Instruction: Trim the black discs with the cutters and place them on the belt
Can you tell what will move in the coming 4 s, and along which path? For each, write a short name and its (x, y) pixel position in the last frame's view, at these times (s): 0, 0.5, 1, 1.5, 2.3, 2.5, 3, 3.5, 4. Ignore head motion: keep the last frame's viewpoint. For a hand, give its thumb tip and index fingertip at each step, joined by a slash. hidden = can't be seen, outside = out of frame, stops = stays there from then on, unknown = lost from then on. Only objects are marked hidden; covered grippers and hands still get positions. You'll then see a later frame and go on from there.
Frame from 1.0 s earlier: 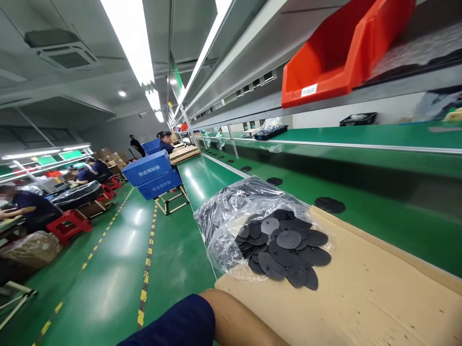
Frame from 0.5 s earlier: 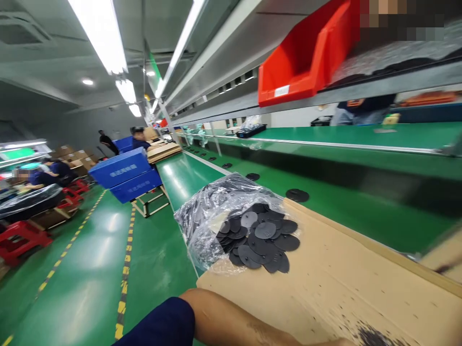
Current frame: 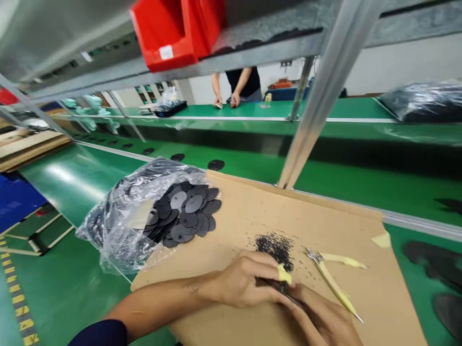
yellow-handled cutters: (328, 269) (328, 269) (328, 269) (328, 269) (328, 269) (328, 269) (328, 269) (334, 270) (301, 291)
black plastic disc: (283, 291) (278, 302) (283, 308) (285, 311) (273, 316) (278, 313) (279, 290) (259, 263) (262, 267)
left hand: (292, 297)/(293, 285) (290, 312)/(297, 290) (289, 311)/(297, 295) (288, 309)/(298, 299) (286, 297)/(286, 300) (280, 283)/(286, 302) (290, 291)/(290, 284) (269, 260)/(270, 255) (271, 272)/(273, 262)
right hand: (292, 300)/(280, 293) (290, 306)/(285, 316) (291, 309)/(279, 307) (291, 309)/(278, 303) (294, 306)/(288, 312) (296, 303)/(294, 318) (299, 300)/(294, 293) (331, 275)/(330, 257) (294, 293)/(289, 272)

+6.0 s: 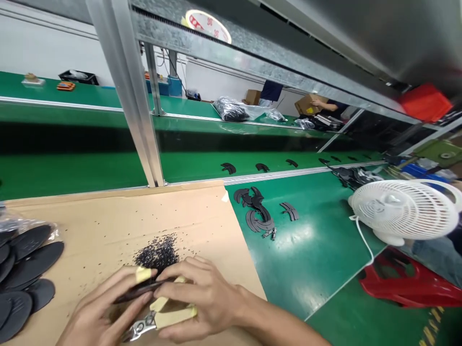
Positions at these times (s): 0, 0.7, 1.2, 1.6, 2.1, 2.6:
yellow-handled cutters: (166, 315) (175, 264) (173, 266) (175, 267) (178, 253) (199, 224)
black plastic disc: (141, 290) (144, 281) (141, 287) (145, 285) (146, 274) (119, 208)
left hand: (145, 292)/(154, 273) (142, 276)/(153, 260) (140, 280)/(153, 262) (141, 280)/(152, 265) (144, 277)/(156, 261) (90, 200)/(122, 201)
right hand: (156, 333)/(155, 295) (173, 267)/(162, 250) (174, 264)/(165, 252) (176, 264)/(168, 255) (176, 249)/(173, 238) (194, 227)/(197, 216)

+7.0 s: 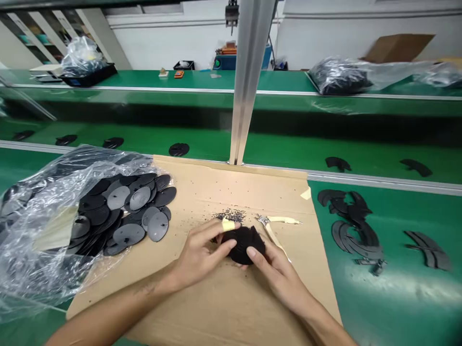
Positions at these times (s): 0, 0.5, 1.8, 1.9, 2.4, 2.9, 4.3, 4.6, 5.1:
yellow-handled cutters: (274, 228) (274, 228) (274, 228) (274, 228) (274, 228) (274, 228) (267, 225) (253, 247) (252, 247)
black plastic disc: (241, 245) (243, 251) (239, 251) (240, 252) (239, 255) (236, 255) (222, 235) (226, 238) (222, 239)
left hand: (233, 239)/(238, 223) (233, 244)/(243, 224) (240, 253)/(241, 240) (240, 253)/(242, 240) (235, 247)/(240, 241) (236, 251)/(243, 239) (230, 240)/(233, 229) (230, 243)/(234, 230) (231, 244)/(237, 231)
right hand: (248, 245)/(234, 233) (243, 247)/(236, 249) (243, 254)/(234, 239) (244, 253)/(233, 244) (240, 255)/(235, 256) (244, 254)/(233, 255) (264, 230)/(259, 216) (253, 249)/(241, 230) (255, 250)/(242, 232)

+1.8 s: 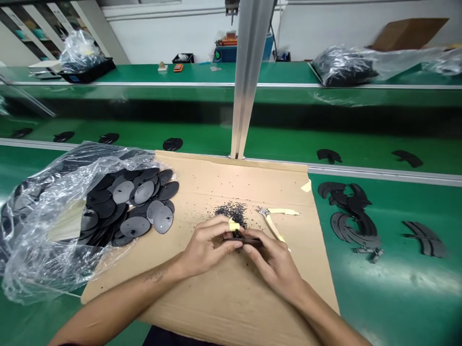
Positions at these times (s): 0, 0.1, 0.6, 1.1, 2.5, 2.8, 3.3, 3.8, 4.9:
yellow-handled cutters: (274, 219) (274, 219) (274, 219) (274, 219) (268, 217) (255, 237) (254, 236) (255, 229) (260, 244)
black plastic disc: (241, 240) (242, 242) (241, 244) (239, 244) (225, 225) (229, 228) (225, 229) (222, 229) (228, 221)
left hand: (242, 242)/(244, 230) (242, 242)/(245, 230) (238, 237)/(242, 231) (239, 240)/(245, 229) (233, 230)/(235, 220) (233, 233)/(237, 221) (233, 233)/(239, 221) (233, 233)/(238, 220) (230, 223)/(231, 214)
right hand: (245, 243)/(237, 230) (246, 242)/(235, 234) (243, 244)/(238, 245) (246, 243)/(236, 244) (265, 221)/(261, 208) (255, 238)/(243, 221) (256, 239)/(244, 223) (256, 233)/(248, 218) (253, 242)/(245, 227)

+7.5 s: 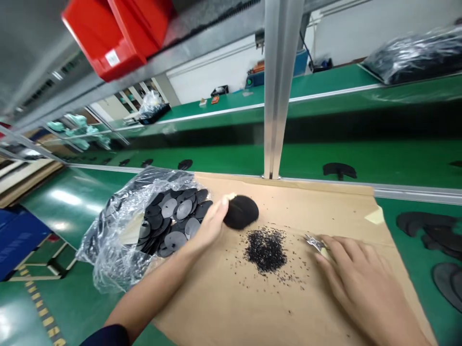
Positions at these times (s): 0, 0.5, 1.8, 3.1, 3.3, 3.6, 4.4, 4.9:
yellow-handled cutters: (323, 251) (337, 261) (322, 249) stops
black plastic disc: (240, 211) (248, 168) (208, 171) stops
black plastic disc: hidden hidden (278, 249) (280, 274) (281, 275) (281, 277) (274, 280) (269, 288)
curved black plastic pieces: (339, 170) (339, 170) (308, 258) (292, 274) (292, 276) (293, 279) hidden hidden
left hand: (228, 192)/(241, 195) (247, 160)/(245, 155) (278, 247)/(283, 242) (272, 271)/(277, 248) (271, 269)/(278, 247) (269, 271)/(282, 249) (275, 282)/(281, 268) (275, 290)/(281, 275)
right hand: (315, 252)/(312, 237) (325, 253)/(323, 246) (312, 266)/(296, 244) (280, 274)/(279, 267) (279, 274)/(278, 267) (280, 273)/(278, 269) (284, 285)/(273, 273) (285, 291)/(268, 275)

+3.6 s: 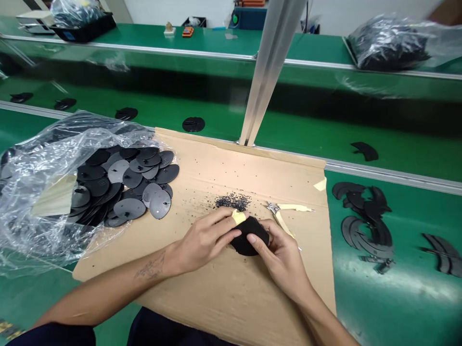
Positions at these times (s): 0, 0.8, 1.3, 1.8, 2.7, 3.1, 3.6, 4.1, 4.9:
yellow-handled cutters: (283, 213) (283, 213) (283, 213) (283, 213) (262, 234) (262, 237) (266, 227) (248, 253) (266, 241)
black plastic disc: (249, 236) (243, 239) (238, 247) (231, 231) (232, 222) (229, 223) (222, 206) (234, 226) (235, 232)
left hand: (238, 232)/(255, 212) (243, 241)/(251, 229) (243, 248)/(251, 235) (239, 230)/(241, 221) (234, 226)/(240, 217) (235, 229)/(242, 220) (227, 209)/(231, 198) (230, 222)/(241, 215) (224, 221)/(241, 217)
right hand: (248, 233)/(246, 229) (250, 242)/(242, 233) (250, 247)/(238, 236) (255, 233)/(255, 210) (258, 236)/(253, 213) (260, 239)/(253, 221) (261, 230)/(256, 215) (250, 249)/(242, 239) (262, 236)/(258, 218)

